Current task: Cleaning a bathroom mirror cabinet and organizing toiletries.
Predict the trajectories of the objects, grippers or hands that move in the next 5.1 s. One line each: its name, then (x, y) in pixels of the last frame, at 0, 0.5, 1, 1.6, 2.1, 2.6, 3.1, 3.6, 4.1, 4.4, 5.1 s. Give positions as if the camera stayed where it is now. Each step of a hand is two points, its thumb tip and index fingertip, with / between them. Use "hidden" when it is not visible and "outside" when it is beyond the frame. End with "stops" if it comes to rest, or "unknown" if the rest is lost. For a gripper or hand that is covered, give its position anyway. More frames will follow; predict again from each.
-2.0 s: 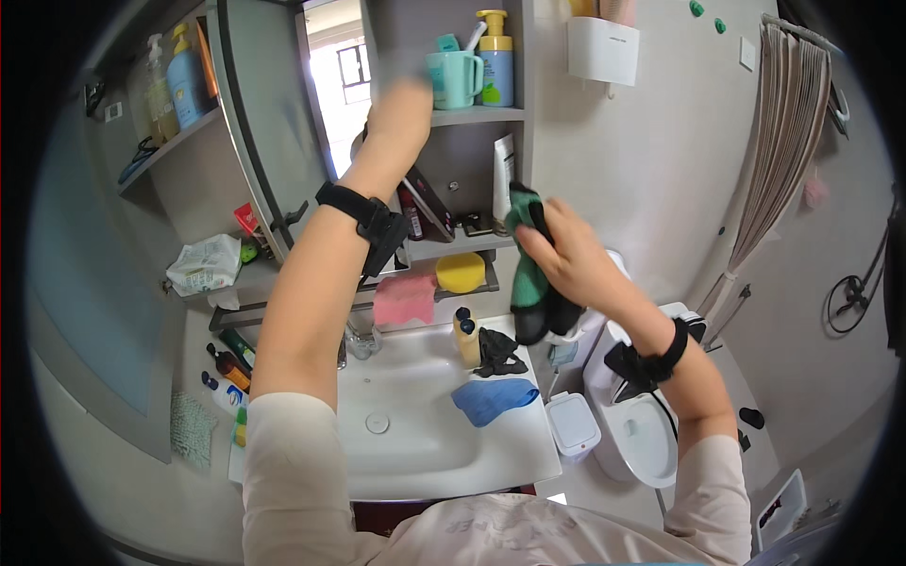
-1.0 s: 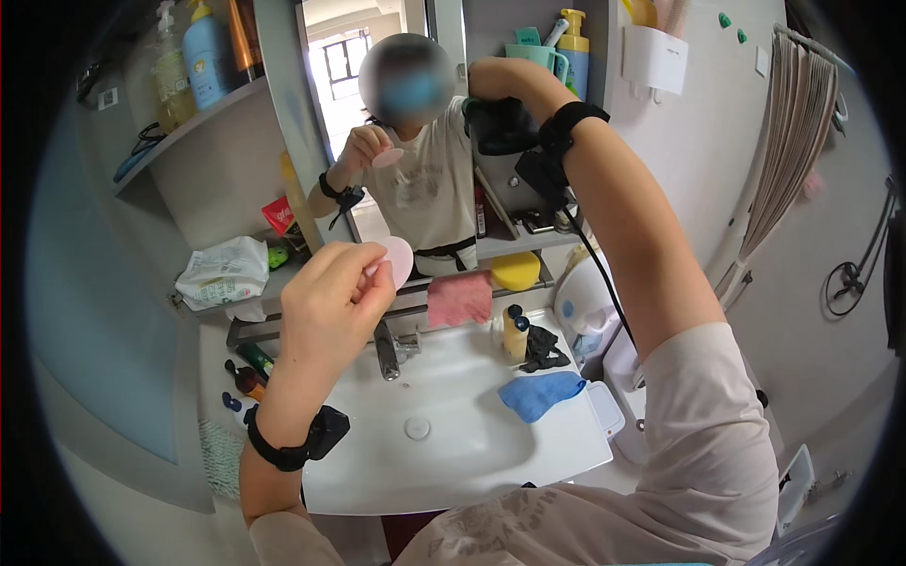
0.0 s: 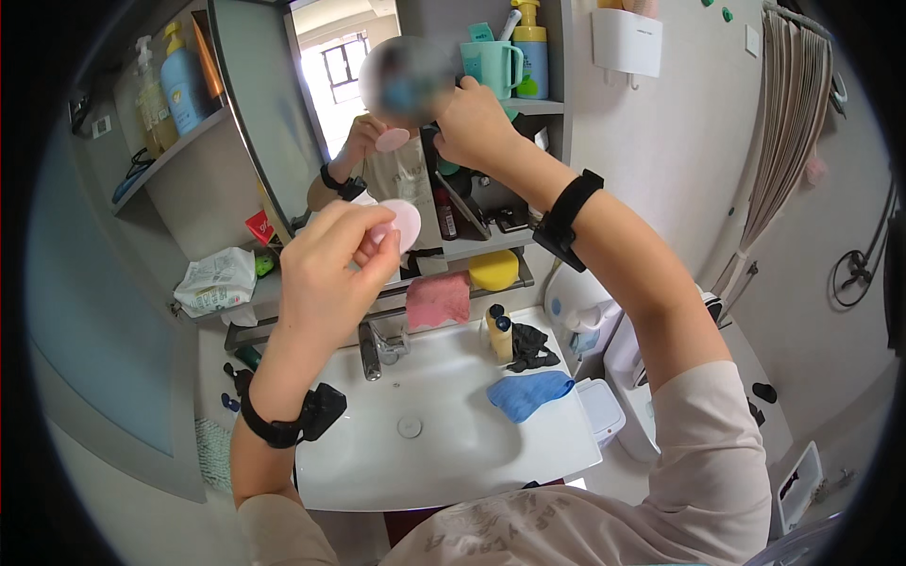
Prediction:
green and black cleaning cloth: (447, 153) (596, 207) (621, 248) (620, 292) (584, 327) (543, 354) (563, 365) (579, 353) (529, 391) (538, 396) (523, 380)
round pink brush with knob: (398, 225) (478, 84) (456, 93) (434, 102) stops
left hand: (388, 236)/(385, 219) (475, 79)/(464, 72) (427, 82)/(425, 79) (529, 240)/(520, 229) (566, 305)/(564, 300) (496, 349)/(493, 355) (546, 394)/(547, 363) (513, 392)/(522, 388) (515, 371)/(522, 364) (516, 378)/(534, 368) (509, 342)/(517, 343)
right hand: (446, 130)/(440, 113) (603, 191)/(582, 174) (629, 239)/(612, 218) (629, 284)/(630, 260) (605, 293)/(588, 294) (567, 309)/(558, 305) (541, 320)/(526, 300) (625, 261)/(619, 267) (550, 392)/(539, 380) (557, 352)/(538, 363) (546, 362)/(541, 356)

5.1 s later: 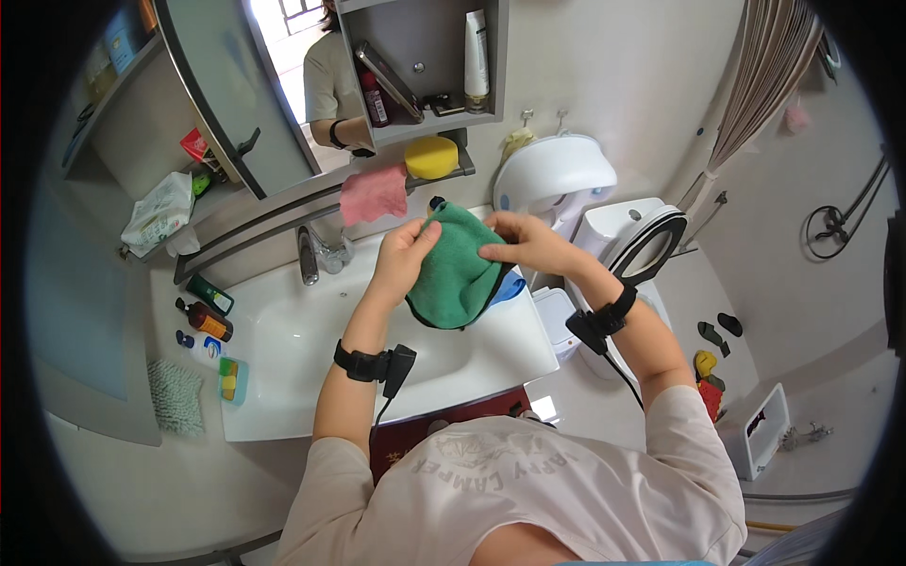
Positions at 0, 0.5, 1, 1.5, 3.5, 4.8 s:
green and black cleaning cloth: (459, 269) (471, 265) (473, 284) (478, 260) (513, 136) (560, 227)
white squeeze tube: (476, 59) (476, 59) (476, 59) (476, 59) (427, 261) (503, 303)
left hand: (441, 226)/(452, 229) (477, 219)/(475, 230) (437, 247)/(471, 261) (452, 225)/(465, 220) (432, 281)/(430, 262) (431, 198)/(423, 179)
right hand: (483, 247)/(478, 242) (494, 232)/(480, 221) (447, 242)/(446, 252) (483, 221)/(472, 238) (515, 110)/(518, 87) (566, 205)/(567, 183)

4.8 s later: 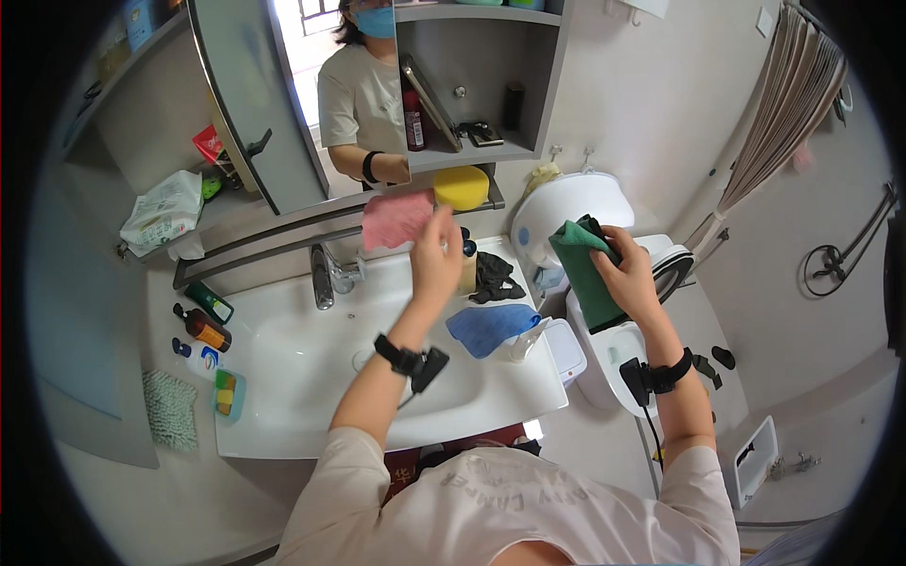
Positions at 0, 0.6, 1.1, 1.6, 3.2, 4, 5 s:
green and black cleaning cloth: (587, 272) (579, 271) (586, 276) (584, 273) (556, 243) (560, 222) (579, 234)
dark smartphone: (432, 105) (421, 91) (430, 91) (432, 83) (133, 225) (165, 208) (165, 208)
left hand: (458, 230)/(450, 209) (441, 118)/(438, 129) (459, 118)/(448, 116) (465, 115)/(443, 104) (138, 217)/(146, 216) (176, 228)/(176, 228) (496, 173)/(483, 130)
right hand: (596, 251)/(598, 229) (589, 252)/(590, 229) (593, 254)/(593, 232) (592, 250)/(591, 229) (565, 219)/(567, 198) (568, 196)/(568, 174) (585, 210)/(583, 188)

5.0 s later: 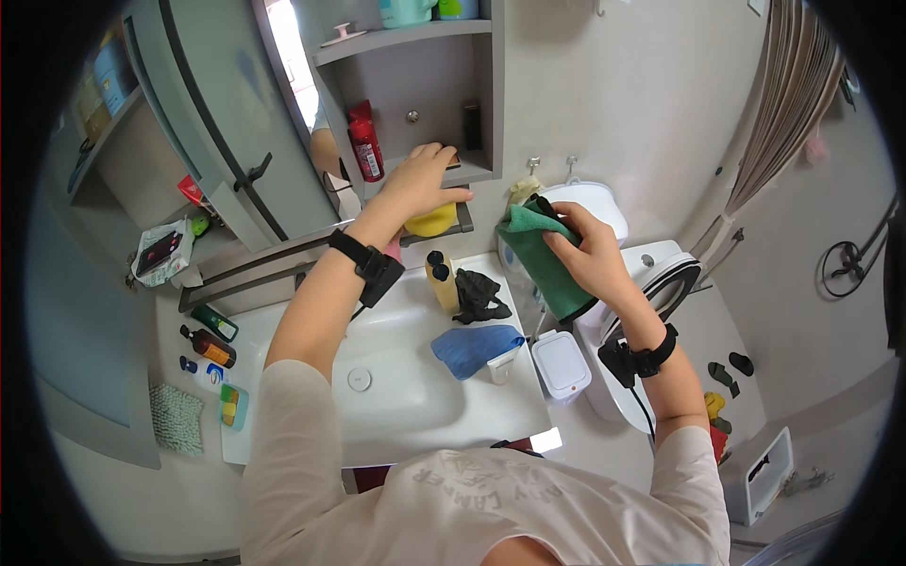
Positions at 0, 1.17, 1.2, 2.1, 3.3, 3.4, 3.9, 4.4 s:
green and black cleaning cloth: (545, 259) (410, 156) (407, 160) (466, 174) (471, 178) (469, 179) (473, 177) (510, 202)
small dark case with hair ties: (449, 158) (359, 266) (359, 266) (425, 156) (429, 161) stops
left hand: (464, 195)/(451, 150) (369, 284)/(382, 267) (368, 286)/(380, 269) (422, 172)/(436, 154) (418, 172)/(430, 158) (410, 170)/(427, 159) (455, 122)/(448, 105) (464, 93)/(448, 87)
right hand: (551, 233)/(551, 208) (423, 173)/(423, 162) (419, 171)/(417, 160) (479, 190)/(471, 177) (486, 193)/(479, 179) (485, 192)/(478, 178) (493, 190)/(487, 176) (495, 169)/(485, 156)

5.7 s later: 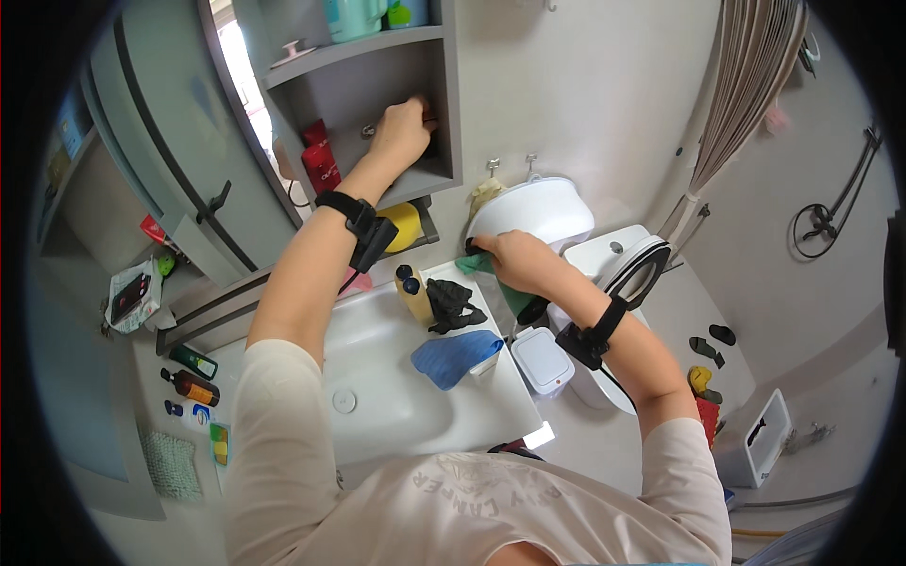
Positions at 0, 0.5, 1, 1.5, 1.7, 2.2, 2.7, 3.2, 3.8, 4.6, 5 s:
green and black cleaning cloth: (503, 280) (496, 278) (487, 283) (491, 282) (492, 282) (490, 281) (492, 281) (442, 242) (421, 224) (366, 177) (346, 192)
small dark case with hair ties: hidden hidden (395, 176) (435, 168) (435, 166) (438, 167) (438, 164) (430, 169) stops
red tube and slim red box: (320, 158) (320, 158) (320, 158) (320, 158) (320, 158) (320, 158) (320, 158) (333, 193) (334, 192) (269, 270) (256, 298)
left hand: (434, 121)/(426, 111) (420, 125)/(408, 106) (390, 184)/(388, 179) (443, 175)/(430, 161) (433, 169)/(428, 157) (430, 165)/(435, 156) (418, 165)/(434, 141) (331, 145)/(330, 132) (336, 132)/(331, 123) (278, 191)/(262, 182) (267, 229)/(253, 217)
right hand: (498, 256)/(478, 244) (487, 249)/(470, 237) (478, 257)/(455, 244) (480, 257)/(460, 247) (481, 256)/(460, 246) (482, 256)/(460, 243) (485, 255)/(463, 241) (429, 207)/(408, 190) (414, 188)/(399, 169) (378, 181)/(379, 172) (353, 188)/(342, 177)

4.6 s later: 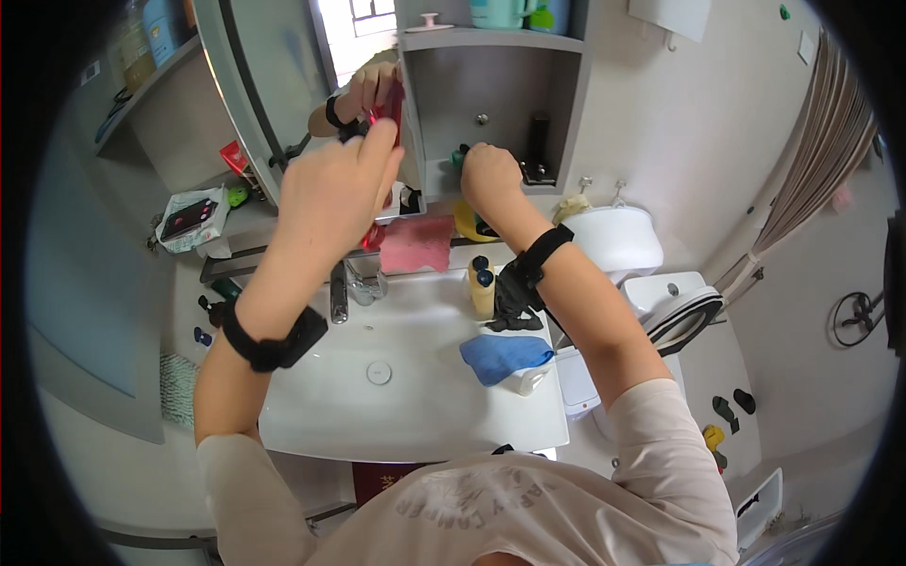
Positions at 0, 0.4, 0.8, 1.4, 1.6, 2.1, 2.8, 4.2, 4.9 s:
green and black cleaning cloth: (464, 163) (440, 172) (452, 155) (425, 198) (461, 236) (425, 199) (452, 119) (476, 135) (496, 256)
red tube and slim red box: (374, 226) (348, 252) (369, 278) (370, 273) (379, 278) (350, 300) (345, 312) (359, 303) (411, 251)
left hand: (396, 153)/(383, 139) (371, 187)/(362, 171) (393, 219)/(385, 203) (388, 220)/(384, 205) (401, 220)/(397, 204) (368, 242)/(360, 228) (361, 261)/(354, 247) (372, 255)/(368, 239) (442, 193)/(435, 172)
right hand: (475, 169)/(478, 161) (449, 170)/(439, 157) (454, 123)/(446, 116) (420, 173)/(424, 181) (450, 192)/(445, 194) (426, 162)/(420, 156) (438, 144)/(429, 117) (441, 128)/(488, 128) (497, 229)/(473, 221)

